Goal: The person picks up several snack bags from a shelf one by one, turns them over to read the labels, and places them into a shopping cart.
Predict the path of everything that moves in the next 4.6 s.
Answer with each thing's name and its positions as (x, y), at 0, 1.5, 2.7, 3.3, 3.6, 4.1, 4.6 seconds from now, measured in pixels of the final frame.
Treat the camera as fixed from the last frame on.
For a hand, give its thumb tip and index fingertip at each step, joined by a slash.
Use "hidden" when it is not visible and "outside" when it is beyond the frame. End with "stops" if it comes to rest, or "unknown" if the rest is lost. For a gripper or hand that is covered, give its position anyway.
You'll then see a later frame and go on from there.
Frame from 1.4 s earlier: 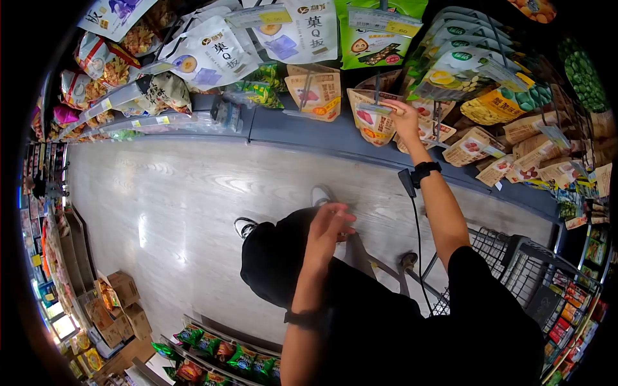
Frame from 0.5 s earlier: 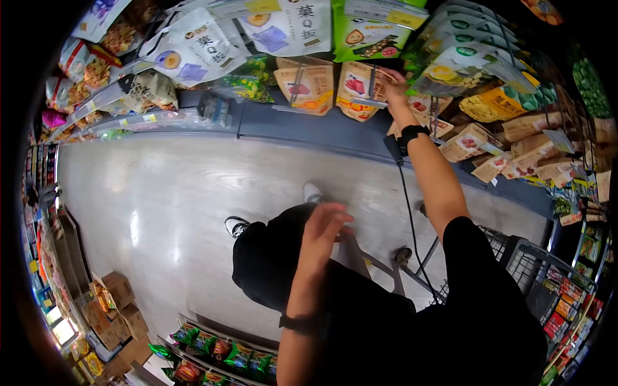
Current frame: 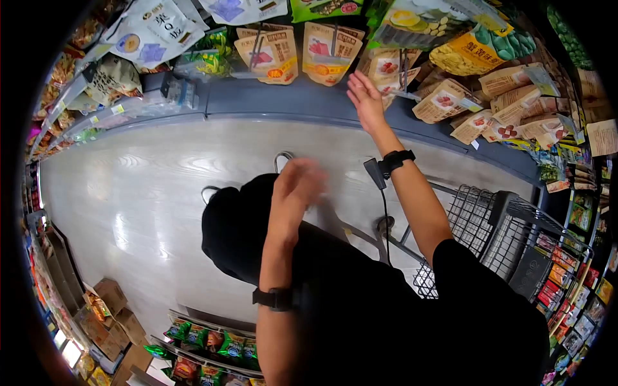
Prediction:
left hand: (312, 172)/(319, 164) (307, 180)/(309, 164) (321, 179)/(322, 161) (318, 178)/(319, 161) (319, 178)/(318, 161) (317, 178)/(318, 162) (327, 176)/(328, 159)
right hand: (359, 82)/(357, 72) (394, 59)/(415, 50) (397, 44)/(407, 42) (404, 45)/(417, 42) (404, 45)/(417, 43) (408, 42)/(415, 39) (413, 40)/(419, 36)

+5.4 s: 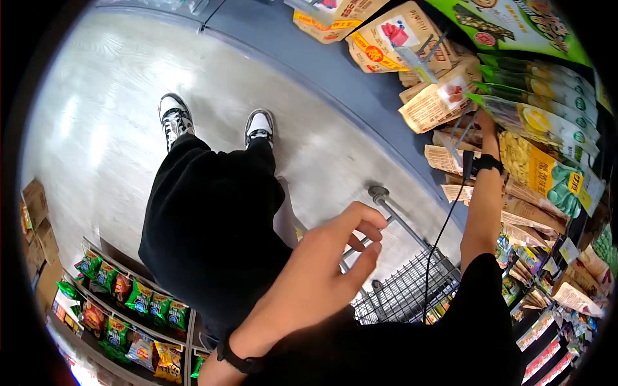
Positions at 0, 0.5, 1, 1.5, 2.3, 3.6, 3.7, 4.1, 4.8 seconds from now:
bunch of kraft hawthorn snack pouches: (439, 99) (426, 111) (420, 116) (419, 119) (425, 126) (411, 143) (409, 147) (403, 151) (367, 170)
left hand: (375, 247)/(384, 225) (376, 251)/(388, 234) (446, 251)/(445, 233) (431, 124)/(433, 102) (440, 112)/(453, 82) (433, 124)/(435, 115) (430, 125)/(429, 116) (428, 125)/(425, 111) (389, 157)/(391, 146)
right hand: (476, 94)/(484, 91) (467, 105)/(468, 102) (463, 118)/(468, 113) (460, 124)/(468, 117) (453, 135)/(475, 138) (452, 142)/(464, 134) (453, 145)/(462, 136) (447, 150)/(458, 139) (410, 193)/(414, 187)

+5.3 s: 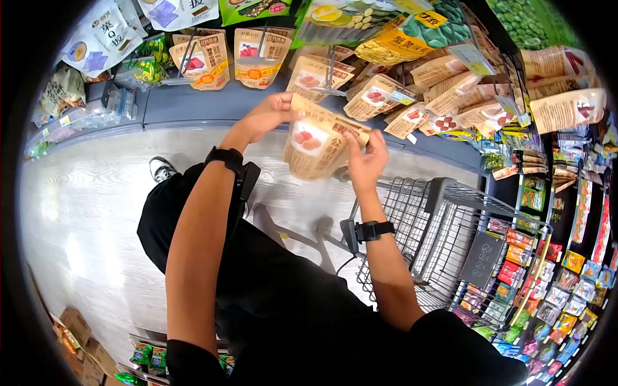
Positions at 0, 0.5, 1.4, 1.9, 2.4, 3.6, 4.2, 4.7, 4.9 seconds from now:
bunch of kraft hawthorn snack pouches: (317, 139) (539, 232) (421, 257) stops
kraft hawthorn snack pouches: (313, 77) (313, 77) (313, 77) (309, 83) (313, 82) (327, 133) (309, 193) (322, 185) (396, 193)
left hand: (303, 114)/(309, 108) (281, 88)/(286, 88) (318, 93)/(318, 84) (314, 91)/(318, 88) (313, 94)/(319, 88) (318, 86)/(316, 83) (310, 94)/(309, 84) (326, 85)/(326, 88) (376, 147)/(368, 126)
right hand: (350, 134)/(356, 130) (575, 252)/(581, 240) (407, 134)/(403, 117) (333, 76)/(344, 49) (338, 69)/(342, 65) (330, 130)/(337, 132) (323, 198)/(331, 195) (367, 202)/(376, 201) (482, 258)/(484, 261)

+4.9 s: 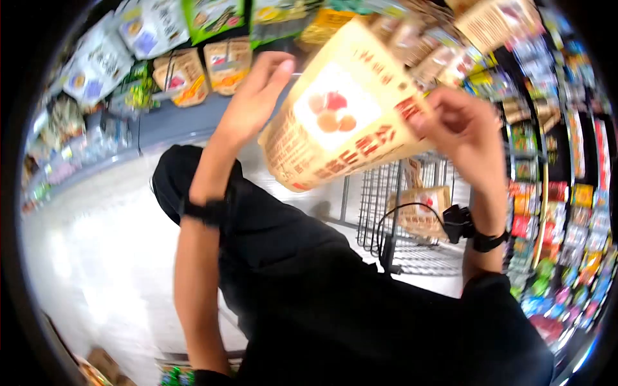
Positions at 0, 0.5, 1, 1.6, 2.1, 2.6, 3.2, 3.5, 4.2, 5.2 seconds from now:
kraft hawthorn snack pouches: (340, 111) (547, 262) (496, 165) (371, 122) (372, 125) (377, 135) (367, 129) stops
left hand: (294, 64)/(295, 62) (494, 266)/(516, 208) (479, 188)/(478, 178) (325, 131)/(371, 126) (328, 132)/(363, 125) (333, 139)/(369, 132) (331, 138)/(366, 129) unknown
right hand: (419, 116)/(424, 120) (569, 220)/(565, 214) (514, 183)/(506, 185) (396, 144)/(397, 123) (412, 132)/(397, 124) (419, 140)/(403, 130) (411, 135)/(396, 130) stops

